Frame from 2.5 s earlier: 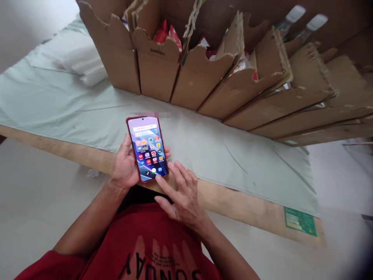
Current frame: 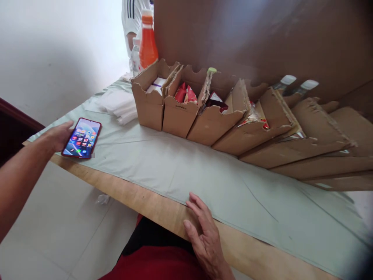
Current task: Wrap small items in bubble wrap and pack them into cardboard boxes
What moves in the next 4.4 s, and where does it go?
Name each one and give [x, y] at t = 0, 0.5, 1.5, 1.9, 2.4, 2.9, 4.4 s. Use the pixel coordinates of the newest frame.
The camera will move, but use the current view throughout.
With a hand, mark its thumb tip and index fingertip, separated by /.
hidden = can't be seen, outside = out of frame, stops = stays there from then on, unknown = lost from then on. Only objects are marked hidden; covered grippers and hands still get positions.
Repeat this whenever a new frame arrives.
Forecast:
smartphone in red case: [110, 156] [85, 139] [86, 131] [87, 131] [80, 138] stops
cardboard box with red and pink snack packets: [347, 182] [347, 182] [347, 182] [347, 182] [347, 182] [347, 182] outside
right hand: [187, 220]/[185, 202] [189, 219]/[185, 205] [189, 217]/[184, 206] [189, 217]/[185, 206] [189, 216]/[185, 206] [216, 228]/[213, 214] outside

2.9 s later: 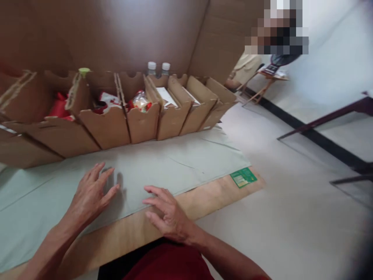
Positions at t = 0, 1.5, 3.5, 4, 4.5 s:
cardboard box with red and pink snack packets: [218, 105] [194, 148] [198, 134] [187, 130] [187, 130]
left hand: [114, 183]/[111, 171] [132, 172]/[126, 161] [154, 161]/[156, 148] [132, 250]/[143, 232] outside
right hand: [148, 211]/[141, 202] [244, 101]/[232, 107] unknown

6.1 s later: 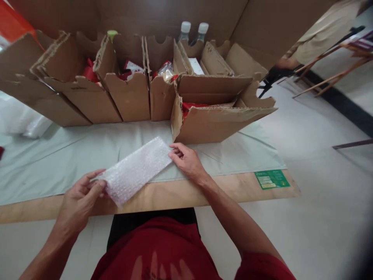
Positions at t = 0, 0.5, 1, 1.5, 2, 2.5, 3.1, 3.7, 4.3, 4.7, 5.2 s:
bubble wrap sheet: [136, 171] [143, 161] [143, 165] [142, 171] [129, 167] [133, 166] [129, 169] [133, 166] [133, 166] [135, 168] [145, 168]
left hand: [109, 178]/[104, 171] [132, 176]/[136, 166] [138, 186]/[137, 169] [115, 184]/[119, 177] [102, 152]/[91, 138] [127, 167]/[127, 152] [98, 189]/[108, 165] [104, 171]/[104, 168] [108, 169]/[102, 173] [114, 152]/[108, 131] [128, 204]/[139, 187]
right hand: [169, 153]/[167, 147] [147, 167]/[139, 161] [174, 166]/[167, 157] [171, 154]/[163, 156] [151, 137]/[147, 124] [141, 168]/[136, 154] [156, 187]/[150, 188] [159, 158]/[157, 147] [158, 155]/[158, 154] [163, 187]/[158, 163] [158, 190]/[153, 184]

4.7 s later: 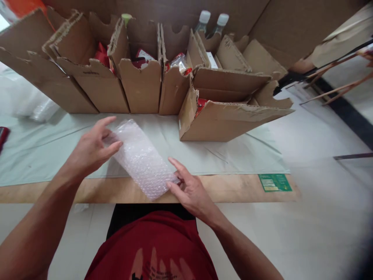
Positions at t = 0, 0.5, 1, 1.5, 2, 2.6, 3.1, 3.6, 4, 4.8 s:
bubble wrap sheet: [142, 159] [150, 161] [151, 164] [152, 163] [153, 163] [152, 161] [152, 159] [151, 177] [161, 192] [225, 187]
left hand: [122, 142]/[116, 121] [133, 195]/[145, 179] [138, 189]/[147, 185] [140, 183]/[143, 180] [141, 172]/[142, 162] [143, 170]/[144, 165] [136, 175]/[135, 167] [155, 185]/[155, 173] [161, 195]/[160, 178] [208, 122]/[217, 111]
right hand: [169, 181]/[165, 157] [164, 183]/[158, 178] [169, 194]/[166, 173] [158, 181]/[155, 176] [162, 179]/[161, 170] [160, 171]/[157, 165] [160, 166]/[156, 160] [159, 195]/[164, 160] [167, 193]/[169, 181] [255, 192]/[242, 177]

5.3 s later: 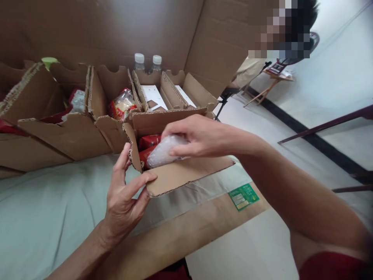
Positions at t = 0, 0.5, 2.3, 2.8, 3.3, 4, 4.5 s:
bubble wrap sheet: [165, 152] [152, 158] [69, 225] [69, 225] [69, 225] hidden hidden
cardboard box with red and pink snack packets: [175, 154] [173, 157] [104, 197] [97, 195] [171, 187] [204, 131] [217, 108]
left hand: [146, 180]/[157, 175] [147, 179]/[155, 172] outside/[67, 217] [79, 251]/[67, 223] [133, 228]/[124, 193] [144, 208]/[144, 191] [145, 207]/[146, 194]
right hand: [169, 150]/[163, 146] [153, 161]/[145, 157] [133, 227]/[145, 193] unknown

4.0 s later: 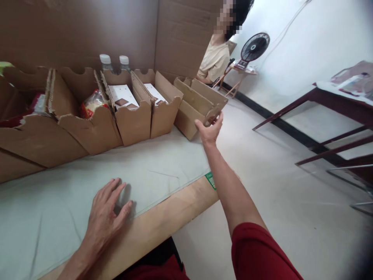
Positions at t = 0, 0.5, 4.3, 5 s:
cardboard box with red and pink snack packets: [175, 120] [186, 100] [176, 101] [176, 101]
cardboard box with white carton: [161, 103] [161, 103] [106, 181] [121, 146]
left hand: [126, 199]/[125, 184] [127, 199]/[128, 187] [26, 244]/[12, 226] [62, 201]/[55, 180]

